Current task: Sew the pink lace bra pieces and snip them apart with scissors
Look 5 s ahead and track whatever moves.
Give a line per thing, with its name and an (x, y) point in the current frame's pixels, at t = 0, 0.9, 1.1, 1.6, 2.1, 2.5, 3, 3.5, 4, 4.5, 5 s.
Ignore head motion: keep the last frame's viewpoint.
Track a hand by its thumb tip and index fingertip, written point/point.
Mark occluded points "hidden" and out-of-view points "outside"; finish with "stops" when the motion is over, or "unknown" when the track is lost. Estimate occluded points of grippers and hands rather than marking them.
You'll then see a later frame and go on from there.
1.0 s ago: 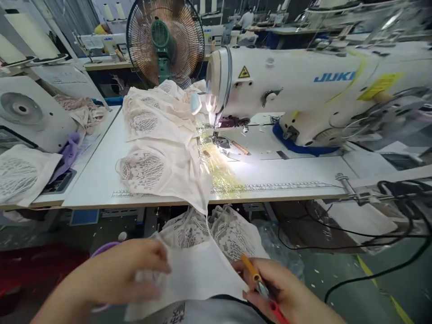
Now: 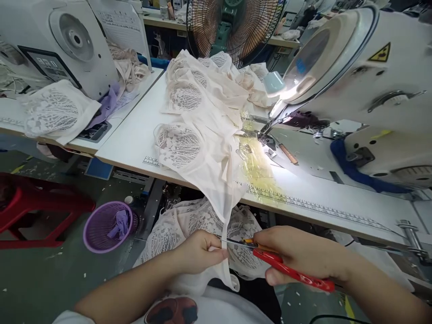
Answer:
red and orange scissors: (270, 256) (282, 252) (278, 259) (283, 262) (254, 246) (282, 272) (296, 285) (298, 282) (297, 283) (292, 283) (306, 309)
pink lace bra piece: (213, 274) (243, 269) (255, 278) (256, 264) (265, 263) (249, 261) (249, 266) (250, 261) (272, 284) (256, 267) (261, 269)
left hand: (231, 255)/(222, 266) (256, 252)/(268, 256) (263, 254)/(281, 257) (250, 241)/(250, 243) (256, 249)/(265, 253) (242, 234)/(240, 215) (256, 249)/(248, 232) (239, 235)/(237, 230) (274, 273)/(270, 278) (276, 258)/(258, 259) (281, 262)/(260, 262)
right hand: (263, 280)/(275, 262) (272, 264)/(260, 257) (259, 278)/(257, 260) (265, 252)/(273, 256) (253, 258)/(262, 252) (268, 279)/(265, 265) (272, 269)/(270, 274) (275, 270)/(282, 280) (278, 279)/(285, 286) (272, 275)/(275, 273) outside/(306, 320)

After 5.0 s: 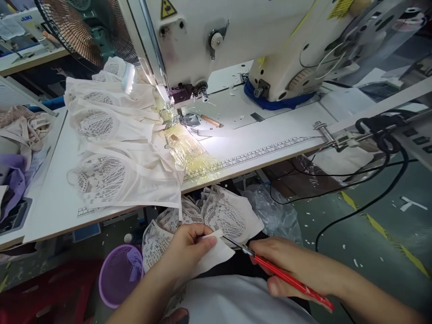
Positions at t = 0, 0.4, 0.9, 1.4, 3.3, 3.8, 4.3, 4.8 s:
red and orange scissors: (263, 262) (257, 258) (260, 241) (234, 244) (202, 173) (246, 258) (225, 239) (209, 225)
pink lace bra piece: (213, 255) (210, 254) (209, 253) (208, 244) hidden hidden hidden hidden
pink lace bra piece: (125, 178) (125, 178) (125, 178) (125, 178) (122, 198) (180, 263) (182, 285) (171, 294)
left hand: (223, 239)/(216, 246) (220, 237)/(210, 247) (218, 235)/(211, 242) (210, 228)/(208, 225) (56, 206)/(67, 203) (139, 251)/(147, 242) (183, 250)/(183, 262) (181, 255)/(170, 269)
right hand: (262, 288)/(271, 269) (247, 281)/(267, 263) (239, 251)/(257, 250) (229, 237)/(236, 242) (182, 187)/(192, 189) (229, 278)/(240, 269) unknown

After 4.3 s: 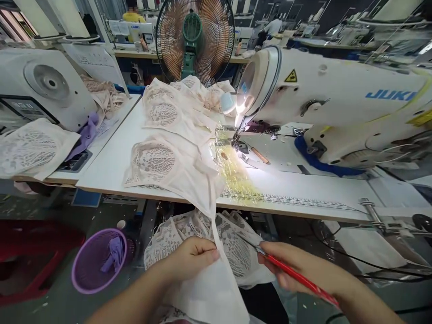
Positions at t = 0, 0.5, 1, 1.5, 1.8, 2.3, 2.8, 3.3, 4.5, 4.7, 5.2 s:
red and orange scissors: (263, 264) (246, 244) (259, 262) (277, 255) (259, 268) (279, 269) (284, 270) (281, 281) (283, 305) (280, 303) (272, 303)
pink lace bra piece: (209, 288) (195, 291) (230, 266) (248, 269) (253, 281) (244, 270) (238, 263) (260, 278) (242, 275) stops
left hand: (223, 254)/(208, 267) (214, 258)/(195, 268) (225, 242)/(227, 251) (231, 251)/(228, 265) (239, 273)/(247, 284) (246, 257)/(229, 260) (232, 245)/(219, 253) (252, 277)/(257, 274) (248, 261)/(237, 265) (245, 259)/(235, 264) (248, 258)/(234, 262)

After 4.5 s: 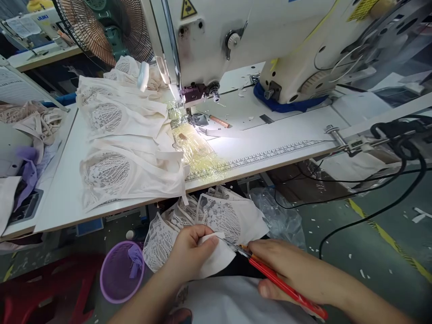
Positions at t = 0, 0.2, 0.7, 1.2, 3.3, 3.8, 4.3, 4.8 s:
red and orange scissors: (262, 265) (259, 264) (257, 264) (259, 259) (173, 160) (184, 181) (196, 205) (211, 234)
pink lace bra piece: (130, 171) (130, 171) (130, 171) (130, 171) (135, 180) (161, 223) (200, 285) (183, 298)
left hand: (221, 240)/(215, 246) (219, 238)/(213, 246) (221, 236)/(212, 244) (220, 235)/(213, 244) (93, 166)/(91, 165) (107, 275)/(111, 281) (199, 254)/(210, 262) (181, 271)/(191, 282)
right hand: (251, 292)/(269, 272) (247, 283)/(267, 270) (240, 271)/(263, 271) (232, 259)/(242, 252) (174, 166)/(179, 164) unknown

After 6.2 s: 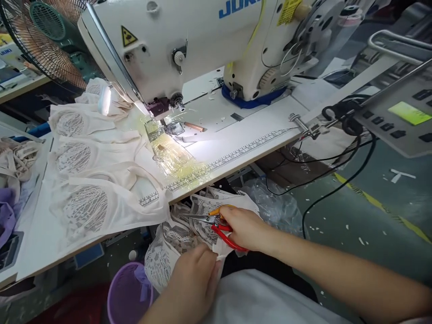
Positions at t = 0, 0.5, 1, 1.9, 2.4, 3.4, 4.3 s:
red and orange scissors: (217, 225) (239, 231) (242, 249) (253, 251) (249, 247) (252, 261) (229, 256)
pink lace bra piece: (217, 255) (213, 262) (210, 261) (214, 260) (215, 262) (207, 262) (208, 260)
left hand: (212, 258)/(213, 274) (201, 244)/(201, 251) (195, 244)/(195, 260) (197, 251)/(193, 231) (216, 245)/(213, 251) (210, 245)/(205, 250) (208, 238)/(209, 243)
right hand: (234, 239)/(228, 226) (238, 257)/(222, 240) (224, 254)/(233, 249) (234, 253)/(245, 259) (229, 268)/(228, 249) (246, 288)/(261, 264) (227, 248)/(237, 257)

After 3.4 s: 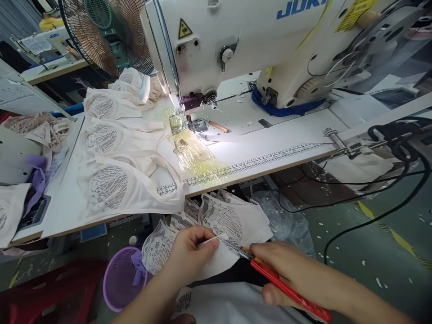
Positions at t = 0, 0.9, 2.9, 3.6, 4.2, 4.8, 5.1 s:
red and orange scissors: (263, 268) (241, 257) (253, 196) (231, 210) (255, 260) (208, 236) (207, 235)
pink lace bra piece: (128, 187) (128, 187) (128, 187) (134, 226) (196, 269) (182, 300) (183, 298)
left hand: (222, 242)/(215, 247) (219, 236)/(220, 241) (124, 232)/(131, 220) (71, 259)/(75, 261) (195, 237)/(201, 245) (183, 267)/(171, 285) (182, 268)/(168, 285)
right hand: (253, 292)/(272, 273) (239, 249)/(249, 260) (220, 194)/(233, 195) (201, 217)/(216, 218) (243, 283)/(244, 267) (206, 261)/(216, 241) (204, 262)/(214, 239)

